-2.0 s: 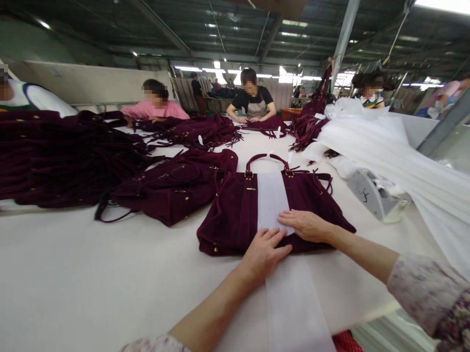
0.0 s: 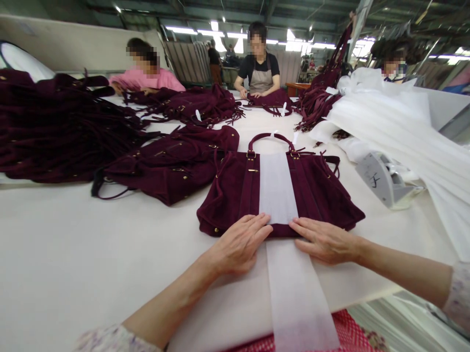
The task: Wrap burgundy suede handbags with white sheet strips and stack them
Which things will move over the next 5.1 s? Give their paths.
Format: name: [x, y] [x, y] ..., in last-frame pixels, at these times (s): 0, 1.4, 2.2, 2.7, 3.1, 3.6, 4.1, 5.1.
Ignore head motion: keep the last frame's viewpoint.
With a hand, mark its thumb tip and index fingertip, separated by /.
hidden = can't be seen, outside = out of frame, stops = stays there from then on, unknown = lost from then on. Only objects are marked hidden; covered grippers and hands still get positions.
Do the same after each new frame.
white sheet strip: [278, 194] [271, 197] [271, 188] [271, 180] [271, 179] [272, 179] [272, 187] [271, 190]
piece of clear tape: hidden hidden hidden hidden hidden [402, 194] [300, 186] [282, 182]
left hand: [256, 251]/[273, 230] [255, 218]/[255, 226] [266, 209]/[273, 206] [275, 204]/[279, 195] [275, 202]/[279, 194] [277, 201]/[281, 189] [281, 210]/[283, 198] [283, 211]/[285, 198]
right hand: [306, 248]/[297, 245] [288, 221]/[284, 205] [286, 214]/[278, 210] [407, 156]/[402, 161] [392, 166]/[398, 170] [407, 196]/[413, 202] [302, 182]/[305, 184] [281, 179]/[282, 182]

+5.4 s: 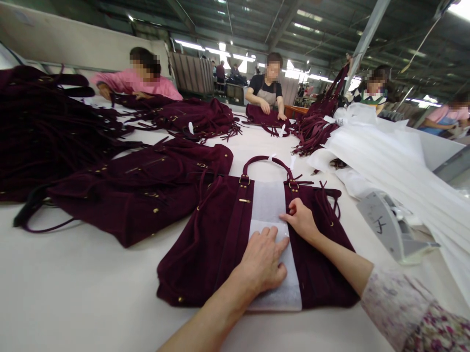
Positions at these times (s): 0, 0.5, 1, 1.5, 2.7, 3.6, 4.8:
white sheet strip: [270, 233] [271, 232] [272, 221] [273, 218] [273, 244] [270, 245] [271, 239]
piece of clear tape: [283, 223] [284, 222] [282, 212] [282, 212] hidden hidden hidden
piece of clear tape: hidden hidden hidden hidden [256, 230] [254, 225] [258, 219]
left hand: [285, 266]/[287, 245] [285, 266]/[288, 243] [277, 252]/[284, 230] [275, 247]/[278, 231] [285, 271]/[282, 254] [286, 269]/[287, 252] [283, 270]/[281, 258]
right hand: [283, 214]/[289, 211] [282, 221]/[288, 204] [366, 193]/[362, 196] [399, 206]/[405, 216] [262, 220]/[259, 217] [255, 215]/[258, 217] [258, 218]/[256, 201]

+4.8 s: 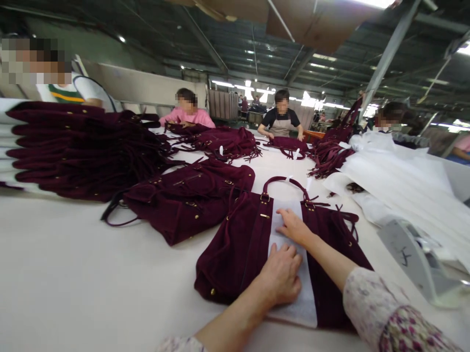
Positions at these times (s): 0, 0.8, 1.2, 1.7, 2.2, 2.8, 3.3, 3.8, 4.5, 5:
burgundy suede handbag: [283, 256] [283, 256] [292, 236] [289, 240] [305, 240] [304, 236] [313, 234] [316, 241] [324, 244] [325, 252]
white sheet strip: [290, 249] [317, 249] stops
piece of clear tape: [278, 231] [294, 224] stops
left hand: [301, 281]/[299, 269] [350, 250]/[358, 248] [358, 244]/[367, 249] [358, 242]/[355, 228] [369, 256]/[385, 266] [367, 242]/[379, 253] [367, 236]/[378, 247] [377, 262]/[394, 272] [372, 257]/[365, 236] [382, 278]/[378, 263]
right hand: [277, 231]/[276, 215] [399, 280]/[382, 269] [374, 249]/[362, 243] [342, 249]/[334, 237] [376, 265]/[368, 262] [356, 249]/[353, 246] [370, 261]/[355, 257] [368, 287]/[366, 268] [387, 275]/[375, 272] [386, 299]/[384, 294]

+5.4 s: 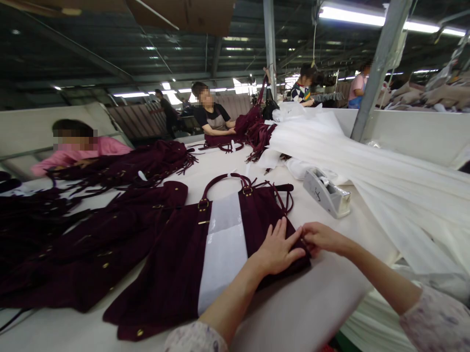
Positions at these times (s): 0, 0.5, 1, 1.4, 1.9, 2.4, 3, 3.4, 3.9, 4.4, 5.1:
burgundy suede handbag: [220, 249] [209, 262] [209, 262] [209, 262] [209, 262] [209, 262] [222, 277] [229, 276] [232, 263] [235, 256] [245, 259]
left hand: [303, 251]/[302, 229] [300, 280]/[300, 252] [300, 267]/[302, 253] [298, 277]/[300, 256] unknown
right hand: [301, 236]/[297, 233] [276, 260]/[269, 232] [275, 222]/[271, 202] [267, 198]/[264, 194] [235, 203]/[231, 194] [204, 261]/[194, 256] outside/[154, 301] outside/[179, 327] [178, 342]/[188, 316] [190, 331]/[198, 309] outside/[181, 311]

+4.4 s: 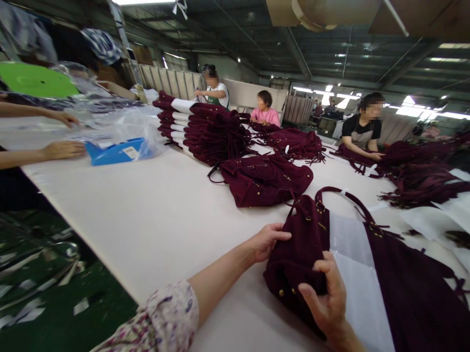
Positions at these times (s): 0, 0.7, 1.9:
burgundy suede handbag: [356, 274] [355, 283] [342, 273]
left hand: [292, 238]/[295, 234] [283, 252]/[285, 245] [305, 218]/[306, 204]
right hand: [304, 284]/[313, 276] [285, 285]/[301, 262] [259, 284]/[262, 249]

